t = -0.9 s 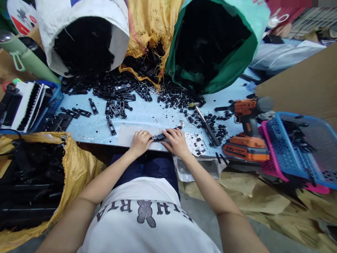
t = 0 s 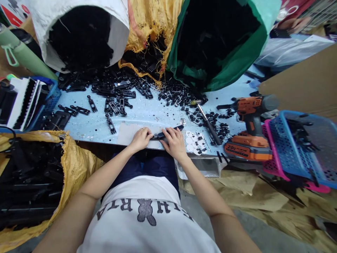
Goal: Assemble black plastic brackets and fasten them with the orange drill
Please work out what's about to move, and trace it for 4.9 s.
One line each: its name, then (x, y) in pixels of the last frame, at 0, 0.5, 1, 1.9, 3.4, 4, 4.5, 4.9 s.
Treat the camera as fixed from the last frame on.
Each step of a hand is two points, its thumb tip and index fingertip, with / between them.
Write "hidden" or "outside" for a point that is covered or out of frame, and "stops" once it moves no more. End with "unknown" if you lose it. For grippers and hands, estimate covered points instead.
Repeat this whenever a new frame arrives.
black plastic bracket body: (161, 136) (160, 136) (158, 137) (160, 138) (156, 133) (160, 135) (153, 138) (143, 136)
left hand: (152, 135)/(151, 136) (151, 135)/(151, 136) (147, 133)/(148, 132) (154, 138)/(151, 140) (151, 135)/(154, 122) (155, 129)/(157, 119) (153, 141)/(157, 132) (147, 138)/(150, 131)
right hand: (162, 141)/(161, 129) (162, 140)/(162, 130) (162, 140)/(162, 130) (164, 142)/(163, 133) (155, 133)/(154, 118) (160, 127)/(154, 118) (193, 90)/(198, 83) (172, 127)/(164, 127)

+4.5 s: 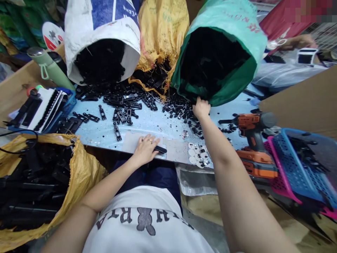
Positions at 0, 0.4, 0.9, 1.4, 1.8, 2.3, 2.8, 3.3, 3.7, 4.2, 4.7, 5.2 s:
black plastic bracket body: (156, 148) (146, 145) (150, 145) (147, 146) (149, 146) (156, 145) (154, 143) (155, 144) (154, 144) (160, 148) (173, 172) (155, 123)
black plastic bracket cover: hidden (170, 137) (166, 149) (164, 153) (165, 151) (175, 154) (175, 154) (175, 154) (175, 154) (173, 154) hidden hidden
left hand: (156, 151)/(160, 142) (151, 148)/(154, 141) (154, 147)/(158, 143) (160, 157)/(158, 144) (165, 157)/(161, 144) (166, 113)/(168, 112) (143, 136)/(141, 137) (145, 137)/(144, 137) (145, 138)/(144, 137) (163, 149)/(156, 147) (167, 163)/(169, 155) (158, 119)/(152, 108)
right hand: (195, 105)/(199, 99) (175, 138)/(167, 138) (169, 151)/(172, 147) (167, 155)/(169, 151) (169, 153)/(173, 150) (182, 137)/(181, 135) (184, 125)/(184, 123) (170, 145)/(169, 145) (167, 148)/(164, 147) (173, 157)/(182, 155) (173, 147)/(160, 136) (153, 84)/(160, 79)

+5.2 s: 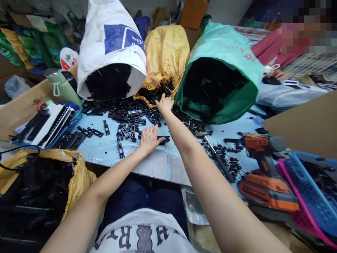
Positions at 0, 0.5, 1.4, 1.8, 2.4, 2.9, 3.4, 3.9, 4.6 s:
black plastic bracket body: hidden (177, 110) (170, 125) (170, 156) (170, 163) (172, 165) (164, 161) (160, 161) (159, 164)
small black slotted link: (106, 127) (120, 136) (151, 156) (147, 154) (158, 156) (167, 154) (154, 156) hidden hidden
left hand: (163, 137)/(156, 125) (108, 130)/(105, 127) (152, 158)/(152, 154) (147, 156)/(148, 152) (161, 158)/(163, 150) (163, 159)/(165, 148) (155, 157)/(155, 147) (154, 161)/(161, 156) (171, 157)/(172, 145)
right hand: (157, 101)/(164, 97) (177, 118)/(178, 112) (169, 127)/(169, 122) (174, 161)/(176, 150) (170, 155)/(164, 145) (171, 160)/(168, 147) (170, 138)/(167, 135) (197, 110)/(195, 109) (183, 175)/(173, 173)

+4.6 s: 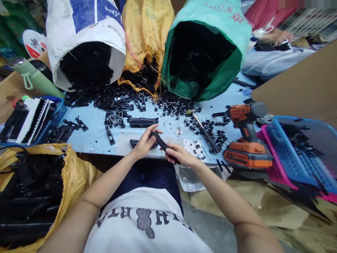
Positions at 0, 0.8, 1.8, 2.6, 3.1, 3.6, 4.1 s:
black plastic bracket body: (143, 143) (143, 145) (149, 141) (149, 141) (150, 142) (149, 143) (144, 144)
left hand: (153, 135)/(156, 124) (159, 156)/(157, 144) (137, 136)/(136, 137) (139, 137)/(139, 134) (141, 138)/(140, 136) (141, 143)/(138, 143) (143, 148)/(140, 151)
right hand: (167, 150)/(160, 151) (167, 152)/(171, 149) (174, 125)/(173, 124) (162, 144)/(159, 144) (163, 150)/(160, 141) (152, 151)/(148, 140) (140, 141)/(135, 138)

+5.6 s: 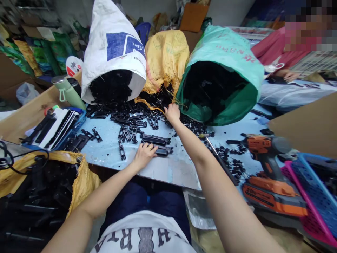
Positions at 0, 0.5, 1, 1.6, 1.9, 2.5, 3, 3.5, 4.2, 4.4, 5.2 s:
black plastic bracket body: (160, 150) (154, 140) stops
black plastic bracket body: hidden (171, 145) (162, 161) (171, 169) (175, 173) (168, 169) (161, 168) (163, 163) (159, 166) (158, 164) (167, 164)
small black slotted link: (97, 135) (86, 134) (105, 134) (162, 155) (161, 159) (162, 155) hidden hidden hidden hidden (157, 171)
black plastic bracket cover: hidden hidden hidden hidden hidden hidden hidden hidden (179, 174) (171, 177) (177, 172)
left hand: (157, 156)/(159, 149) (96, 131)/(95, 130) (107, 138)/(101, 136) (161, 159)/(165, 152) (162, 161)/(165, 153) (159, 159)/(164, 151) (156, 165)/(163, 156) (155, 162)/(161, 157) (170, 164)/(174, 154) (168, 170)/(169, 163) (179, 156)/(180, 148)
right hand: (165, 109)/(168, 108) (183, 155)/(181, 148) (160, 165)/(159, 154) (171, 156)/(167, 148) (168, 162)/(164, 150) (163, 166)/(164, 150) (187, 130)/(188, 123) (209, 116)/(219, 113) (182, 182)/(177, 172) (177, 183)/(179, 178) (179, 177)/(183, 173)

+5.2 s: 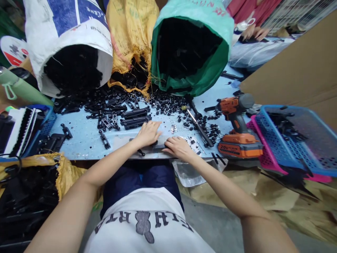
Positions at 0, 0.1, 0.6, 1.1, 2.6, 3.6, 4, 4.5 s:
black plastic bracket body: (146, 143) (146, 143) (146, 143) (146, 143) (165, 198) (134, 130) stops
black plastic bracket cover: (161, 147) (162, 148) (170, 149) (170, 149) (183, 204) hidden hidden hidden
black plastic bracket body: hidden hidden hidden hidden hidden (142, 87) (155, 146) (152, 142)
small black slotted link: (105, 141) (105, 141) (105, 141) (105, 141) (105, 141) (105, 141) (98, 139) (137, 139)
left hand: (160, 132)/(160, 124) (160, 119)/(162, 116) (138, 129)/(137, 130) (136, 138)/(134, 139) (140, 191)/(161, 184) (91, 124)/(87, 126) (101, 141)/(97, 139) (134, 145)/(137, 140)
right hand: (162, 151)/(166, 147) (164, 152)/(168, 148) (179, 121)/(177, 120) (164, 135)/(164, 134) (163, 174)/(155, 175) (143, 92)/(147, 88) (160, 149)/(157, 140) (150, 137)/(148, 130)

